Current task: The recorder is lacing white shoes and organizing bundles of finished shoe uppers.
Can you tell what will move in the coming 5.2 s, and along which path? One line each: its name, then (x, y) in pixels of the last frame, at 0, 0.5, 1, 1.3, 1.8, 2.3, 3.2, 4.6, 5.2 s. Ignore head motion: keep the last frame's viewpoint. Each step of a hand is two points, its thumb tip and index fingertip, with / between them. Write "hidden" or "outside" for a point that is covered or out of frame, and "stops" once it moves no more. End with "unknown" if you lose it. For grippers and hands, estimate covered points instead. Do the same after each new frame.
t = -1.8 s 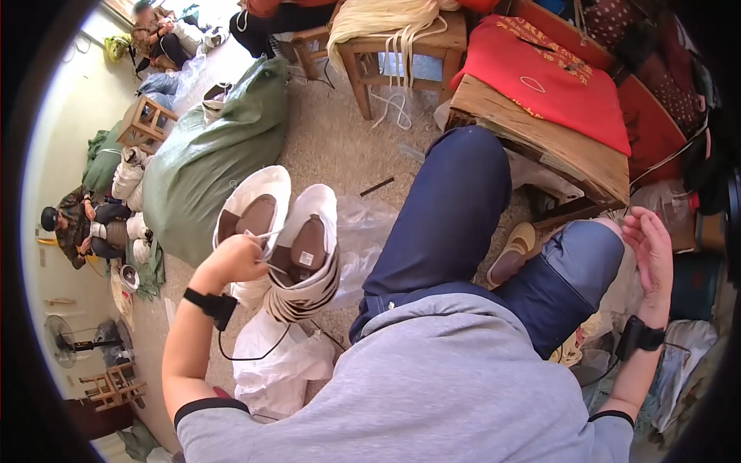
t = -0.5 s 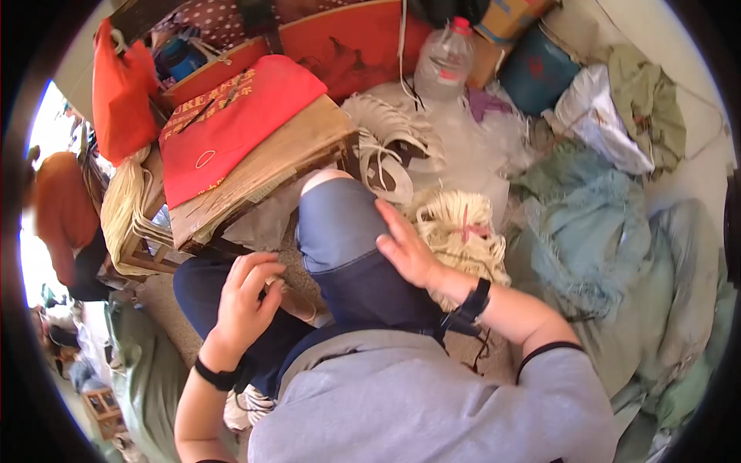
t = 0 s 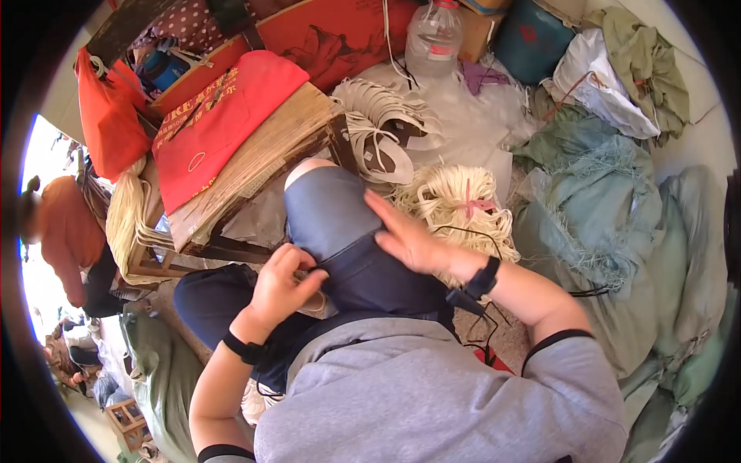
left hand: (320, 275)/(309, 267) (328, 289)/(316, 275) (328, 279)/(317, 273) (334, 276)/(322, 269) (331, 260)/(314, 256) (298, 257)/(283, 239) (322, 278)/(311, 267) (263, 246)/(255, 212) (270, 224)/(274, 206)
right hand: (376, 244)/(372, 196) (378, 259)/(376, 219) (356, 260)/(346, 231) (368, 254)/(356, 244) (340, 229)/(333, 224) (332, 239)/(326, 225) (408, 215)/(386, 204) (325, 186)/(314, 178) (341, 221)/(328, 186)

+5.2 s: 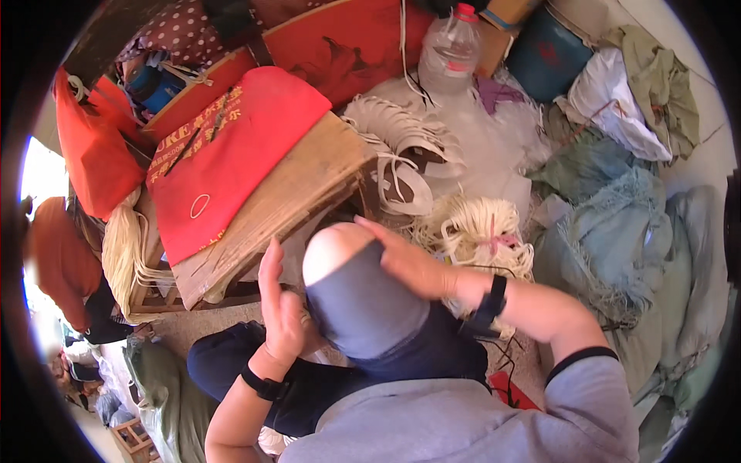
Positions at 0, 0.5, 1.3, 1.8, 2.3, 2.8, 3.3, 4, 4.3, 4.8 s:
left hand: (291, 281)/(291, 255) (291, 302)/(298, 292) (308, 303)/(329, 295) (302, 321)/(303, 309) (226, 342)/(222, 334) (232, 341)/(227, 334) (229, 341)/(224, 336) (296, 305)/(282, 297) (280, 283)/(272, 282) (296, 244)/(288, 243)
right hand: (376, 282)/(358, 241) (415, 199)/(420, 140) (402, 263)/(388, 210) (391, 222)/(387, 214) (312, 29)/(315, 26) outside (219, 70)/(227, 80) (330, 256)/(327, 244) (329, 242)/(328, 230) (342, 210)/(348, 202)

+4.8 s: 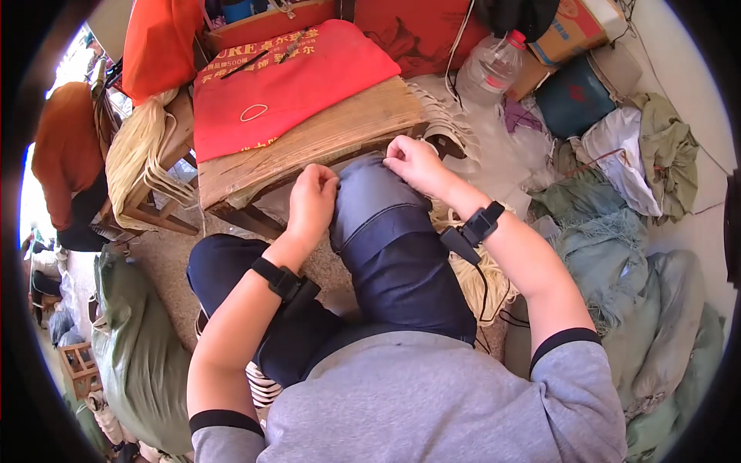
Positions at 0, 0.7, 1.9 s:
left hand: (334, 179)/(327, 176) (327, 168)/(327, 171) (365, 229)/(356, 223)
right hand: (386, 162)/(393, 157) (426, 235)/(427, 219) (391, 205)/(391, 187)

